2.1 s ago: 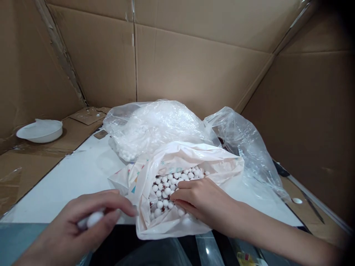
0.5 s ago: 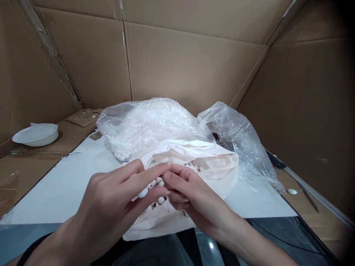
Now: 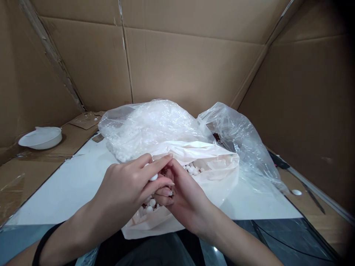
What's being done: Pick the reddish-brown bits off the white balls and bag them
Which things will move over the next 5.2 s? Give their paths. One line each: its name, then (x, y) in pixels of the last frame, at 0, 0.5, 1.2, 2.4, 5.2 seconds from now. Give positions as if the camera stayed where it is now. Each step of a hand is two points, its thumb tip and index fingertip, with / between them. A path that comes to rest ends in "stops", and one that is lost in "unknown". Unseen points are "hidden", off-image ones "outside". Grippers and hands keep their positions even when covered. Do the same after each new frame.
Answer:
white printed plastic bag of balls: (191, 177) (191, 177) (165, 188) (171, 190) hidden
handful of white balls: (153, 177) (137, 203) (113, 242) (114, 242) hidden
right hand: (160, 158)/(165, 174) (158, 210)/(156, 205) (163, 218)/(157, 212) (159, 201)/(164, 207) (187, 159)/(183, 159)

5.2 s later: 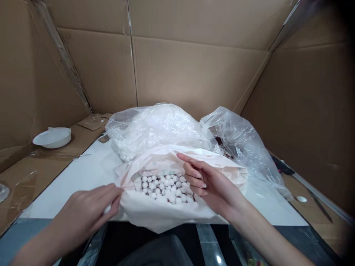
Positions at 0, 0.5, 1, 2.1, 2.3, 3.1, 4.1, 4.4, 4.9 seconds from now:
handful of white balls: hidden (108, 147) (158, 138) hidden hidden hidden (156, 118) (154, 115) (150, 121)
handful of reddish-brown bits: hidden hidden hidden hidden hidden hidden (196, 117) (188, 115) hidden
small white ball: hidden (112, 121) (168, 114) (166, 115) (167, 116) (165, 110) hidden hidden hidden
right hand: (189, 161)/(185, 161) (202, 101)/(191, 126) (213, 72)/(201, 117) (174, 87)/(175, 117) (174, 89)/(173, 117) (185, 83)/(181, 109) (190, 107)/(193, 93) (183, 101)/(180, 89) (181, 95)/(185, 105)

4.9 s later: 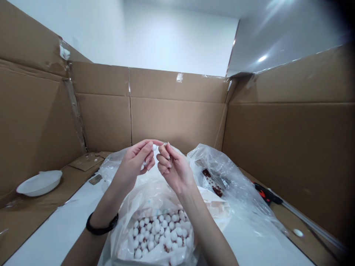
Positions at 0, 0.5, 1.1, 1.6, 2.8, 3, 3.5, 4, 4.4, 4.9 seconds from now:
handful of white balls: (144, 165) (144, 168) (147, 171) hidden hidden hidden hidden (145, 157) (145, 158) (149, 164)
handful of reddish-brown bits: hidden hidden hidden hidden (178, 158) (178, 158) (177, 158) (174, 156) (173, 158) (170, 160)
small white ball: hidden (158, 147) (158, 150) (158, 153) (155, 154) (166, 175) hidden hidden hidden hidden
left hand: (155, 142)/(162, 147) (157, 144)/(162, 148) (159, 148)/(158, 153) (160, 152)/(157, 156) (158, 153)/(160, 155) (167, 174)/(174, 177) (162, 155)/(166, 154) (156, 145)/(157, 147) (156, 146)/(156, 151) (159, 144)/(158, 153)
right hand: (166, 143)/(168, 152) (167, 143)/(165, 151) (164, 145)/(161, 147) (163, 146)/(163, 151) (173, 150)/(178, 144) (177, 150)/(179, 143) (172, 147)/(175, 142) (168, 148)/(166, 141) (171, 141)/(172, 149) (173, 140)/(169, 151)

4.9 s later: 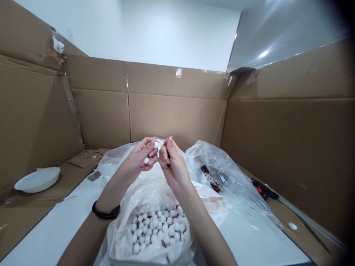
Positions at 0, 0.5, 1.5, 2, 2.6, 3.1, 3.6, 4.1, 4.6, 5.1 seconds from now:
handful of white balls: (146, 160) (148, 154) (148, 149) (150, 149) (127, 154) hidden hidden hidden (138, 162) (135, 161)
small white ball: (156, 145) (158, 147) (159, 149) (160, 149) (137, 147) (161, 187) hidden hidden hidden hidden
small white ball: hidden hidden hidden hidden hidden hidden hidden (143, 154) (142, 149) (153, 155)
left hand: (157, 140)/(156, 150) (161, 144)/(157, 148) (161, 150)/(159, 150) (162, 151)/(160, 151) (142, 146)/(143, 146) (163, 190)/(173, 193) (145, 157)/(154, 155) (153, 147)/(157, 145) (155, 149)/(154, 142) (156, 152)/(151, 153)
right hand: (170, 136)/(167, 148) (170, 136)/(164, 149) (166, 137)/(166, 149) (165, 137)/(164, 149) (142, 212)/(139, 219) (149, 228)/(141, 223) (139, 218)/(138, 223) (155, 144)/(156, 154) (155, 146)/(156, 159) (165, 142)/(165, 155)

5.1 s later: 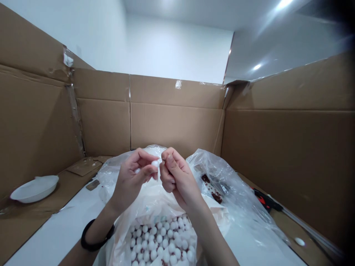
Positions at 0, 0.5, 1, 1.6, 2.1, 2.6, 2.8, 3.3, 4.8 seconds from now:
small white ball: (155, 164) (160, 164) (158, 164) (156, 167) (156, 165) (167, 185) hidden hidden hidden
left hand: (158, 162)/(153, 163) (161, 166)/(156, 161) (160, 168)/(153, 167) (153, 168)/(153, 169) (155, 167)/(155, 169) (165, 186)/(171, 185) (170, 193)/(174, 193) (156, 156)/(156, 167) (163, 163)/(156, 163)
right hand: (167, 152)/(167, 164) (173, 154)/(174, 169) (165, 159)/(167, 167) (161, 160)/(162, 170) (160, 158)/(161, 165) (175, 155)/(178, 149) (175, 156)/(175, 146) (172, 152)/(172, 149) (171, 148)/(165, 161)

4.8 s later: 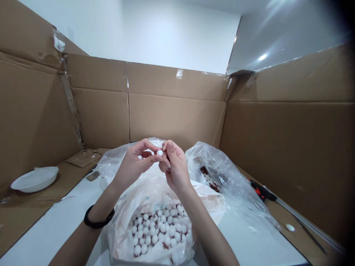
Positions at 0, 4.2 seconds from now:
handful of white balls: (140, 157) (79, 147)
left hand: (163, 154)/(156, 155) (87, 140)/(69, 140)
right hand: (171, 139)/(164, 152) (162, 262)/(153, 263)

